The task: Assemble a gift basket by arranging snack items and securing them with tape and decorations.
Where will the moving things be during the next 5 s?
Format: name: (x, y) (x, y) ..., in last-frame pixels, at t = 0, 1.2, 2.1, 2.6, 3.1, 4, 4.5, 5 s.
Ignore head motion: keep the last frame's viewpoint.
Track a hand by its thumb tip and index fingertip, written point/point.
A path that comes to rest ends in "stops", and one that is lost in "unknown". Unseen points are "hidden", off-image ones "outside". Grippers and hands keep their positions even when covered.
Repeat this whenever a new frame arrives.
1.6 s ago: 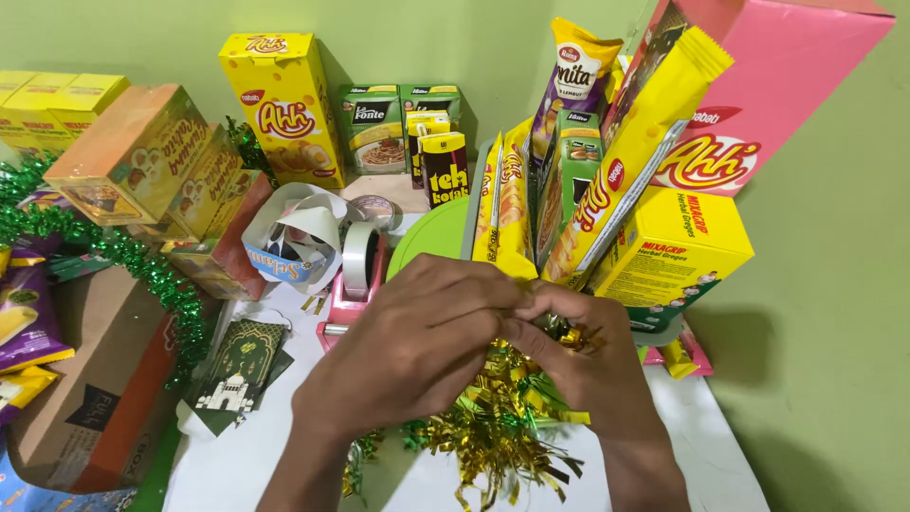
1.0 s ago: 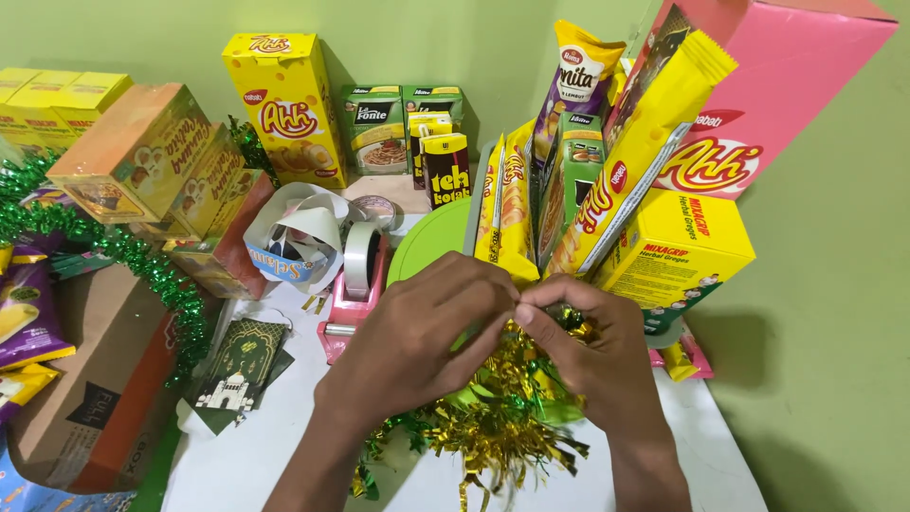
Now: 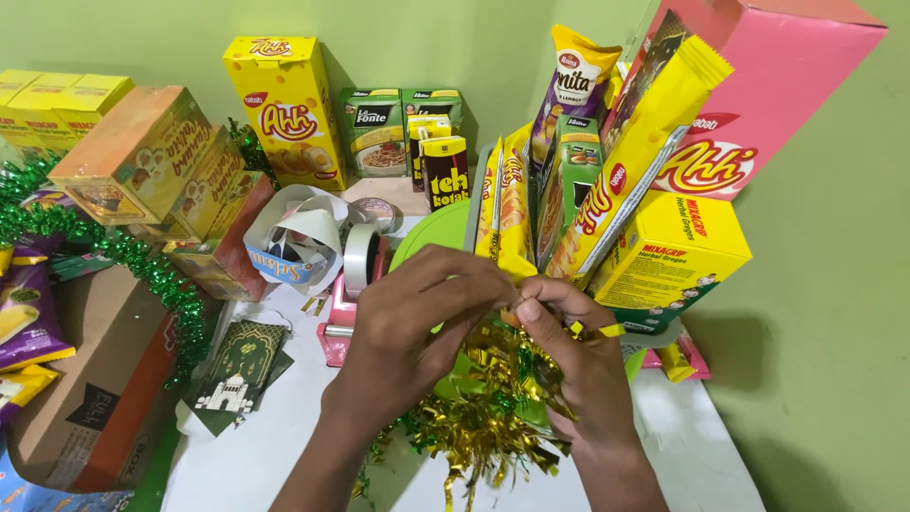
gold and green tinsel garland: (478, 415) (470, 424) (487, 429) (484, 429) (480, 429) (461, 408) (425, 372) (446, 396)
left hand: (499, 298)/(512, 289) (458, 277)/(467, 285) (429, 301)/(474, 264) (510, 298)/(509, 292) (482, 269)/(490, 274) (478, 272)/(483, 281) (378, 198)/(380, 203) (424, 233)/(421, 227)
right hand: (524, 306)/(521, 300) (495, 316)/(495, 325) (544, 315)/(545, 326) (535, 319)/(534, 328) (518, 320)/(520, 330) (547, 329)/(557, 279) unknown

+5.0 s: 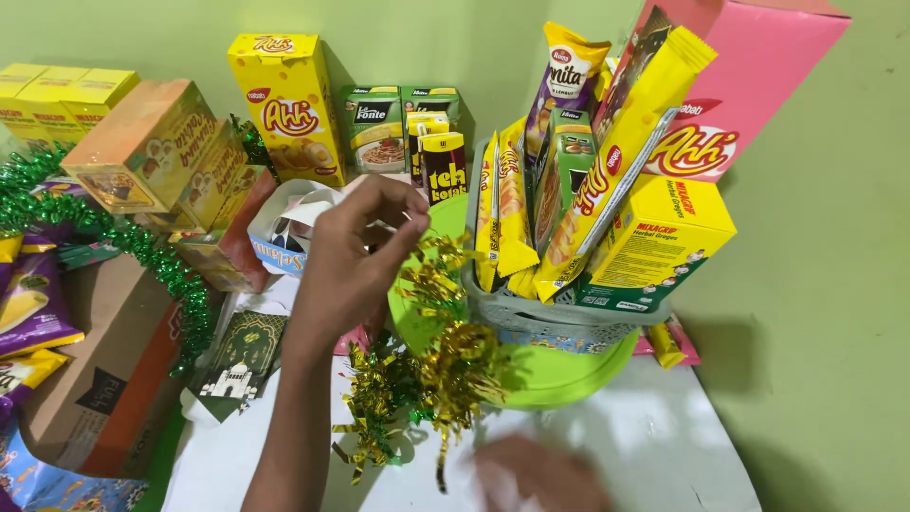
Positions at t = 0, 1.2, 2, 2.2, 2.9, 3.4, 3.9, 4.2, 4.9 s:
gold and green tinsel garland: (448, 367) (458, 392) (382, 373) (350, 352) (291, 416) (305, 418) (305, 418) (305, 418) (355, 371)
grey basket filled with snacks: (569, 277) (558, 256) (541, 240) stops
round lime green turntable: (533, 363) (493, 342) (476, 335) stops
strip of clear tape: hidden hidden hidden hidden hidden hidden (341, 338) (335, 342) (436, 296)
left hand: (424, 220)/(421, 214) (440, 280)/(442, 275) (386, 215)/(378, 207) (319, 204)/(310, 184) (219, 322)/(239, 306) (349, 341)/(331, 320) (343, 333)/(329, 313) (337, 341)/(338, 311) (262, 301)/(296, 297)
right hand: (505, 449)/(490, 446) (529, 294)/(536, 275) (388, 254)/(378, 239) (384, 252)/(373, 227) (349, 323)/(336, 312) (348, 303)/(340, 288) (345, 356)/(336, 348) (332, 378)/(322, 371) (451, 285)/(450, 265)

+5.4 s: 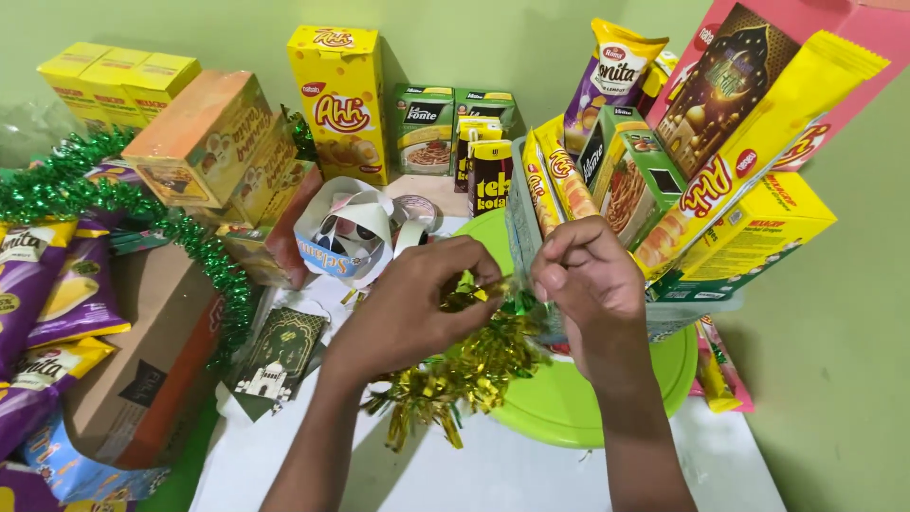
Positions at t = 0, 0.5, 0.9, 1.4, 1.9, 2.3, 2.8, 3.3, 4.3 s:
gold and green tinsel garland: (462, 363) (433, 334) (469, 333) (453, 359) (469, 351) (466, 353) (467, 346) (472, 320) (486, 357)
strip of clear tape: (535, 289) (576, 269) (565, 282) (495, 291) (493, 293) (487, 296) (501, 306) (520, 323) (524, 287)
left hand: (499, 300)/(492, 291) (479, 317)/(459, 286) (399, 271)/(456, 237) (458, 303)/(470, 191) (447, 347)/(497, 222) (440, 351)/(494, 225) (486, 320)/(492, 293) (518, 331)/(513, 324) (521, 294)/(512, 296)
right hand: (545, 272)/(551, 259) (583, 265)/(577, 247) (582, 263)/(564, 232) (504, 322)/(504, 282) (494, 318)/(497, 279) (494, 326)/(490, 282) (507, 309)/(517, 306) (516, 315)/(523, 312) (522, 299)/(528, 253)

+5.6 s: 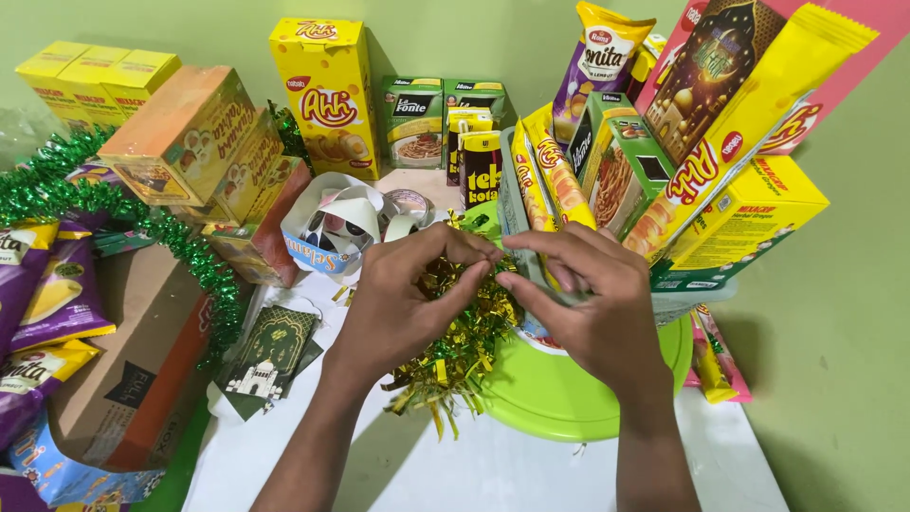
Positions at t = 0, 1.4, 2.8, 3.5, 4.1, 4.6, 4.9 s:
gold and green tinsel garland: (458, 344) (454, 317) (464, 308) (477, 350) (488, 334) stops
strip of clear tape: (499, 267) (506, 302) (515, 300) (523, 293) (537, 302) (519, 283) (511, 276)
left hand: (489, 267)/(474, 270) (498, 315)/(497, 285) (516, 303)/(495, 302) (514, 293)/(470, 295) (533, 316)/(501, 246) (517, 287)/(495, 274) (505, 277)/(468, 291)
right hand: (499, 281)/(508, 241) (510, 306)/(529, 286) (520, 303)/(522, 298) (528, 296)/(533, 285) (536, 295)/(540, 301) (520, 291)/(525, 284) (511, 284)/(518, 276)

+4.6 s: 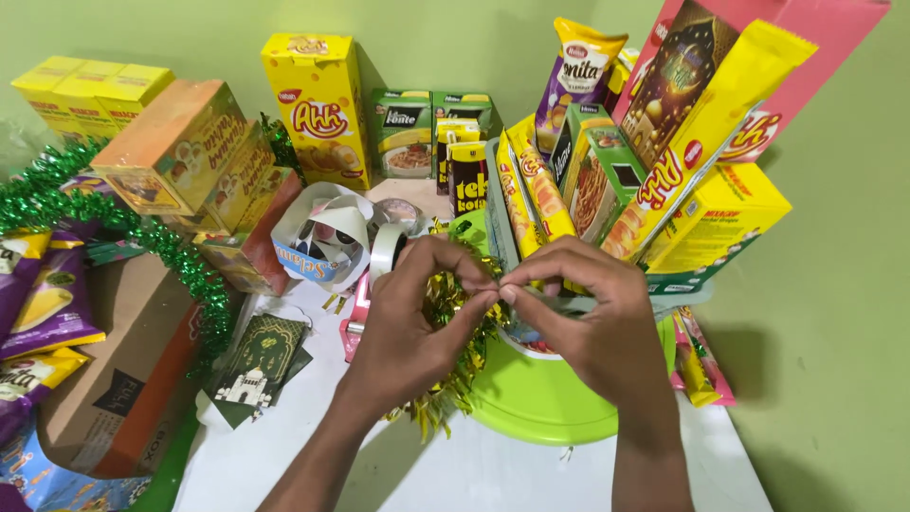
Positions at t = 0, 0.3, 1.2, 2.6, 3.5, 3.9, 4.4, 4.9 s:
grey basket filled with snacks: (586, 250) (586, 250) (586, 250) (614, 276) (623, 276) stops
round lime green turntable: (532, 381) (532, 381) (532, 381) (613, 378) (622, 376) stops
strip of clear tape: (499, 289) (491, 283) (508, 302) (658, 315) (677, 300) (675, 305) stops
left hand: (496, 293)/(475, 280) (486, 284)/(449, 297) (502, 306)/(496, 295) (628, 322)/(650, 329) (621, 310)/(661, 306) (637, 324)/(670, 321) (633, 328)/(635, 328) (638, 326)/(650, 325)
right hand: (500, 297)/(505, 290) (491, 290)/(498, 283) (512, 302)/(518, 298) (654, 320)/(685, 312) (673, 305)/(705, 272) (673, 306)/(693, 284) (667, 311)/(695, 284) (678, 309)/(694, 291)

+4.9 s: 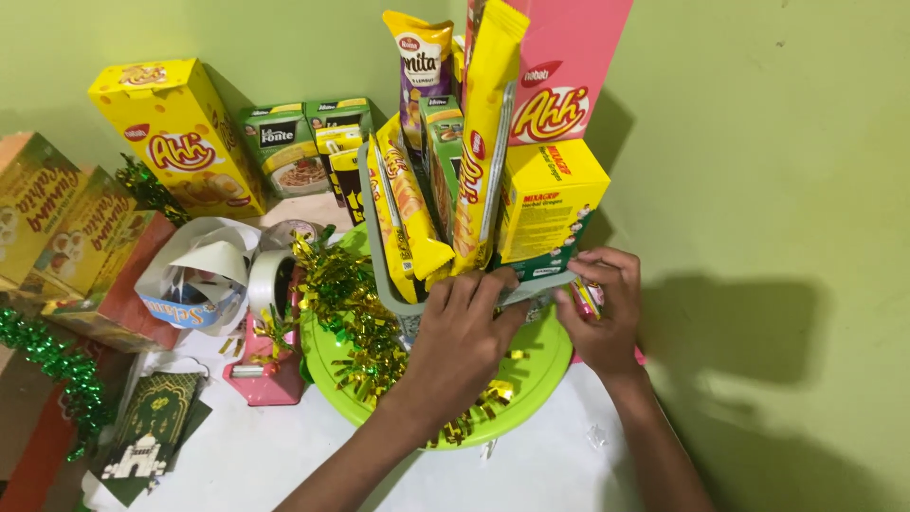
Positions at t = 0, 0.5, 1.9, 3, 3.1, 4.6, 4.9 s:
right hand: (562, 283)/(569, 263) (564, 292)/(574, 268) (556, 292)/(577, 268) (537, 294)/(572, 268) (540, 291)/(572, 268) (556, 286)/(574, 267) (545, 288)/(573, 266)

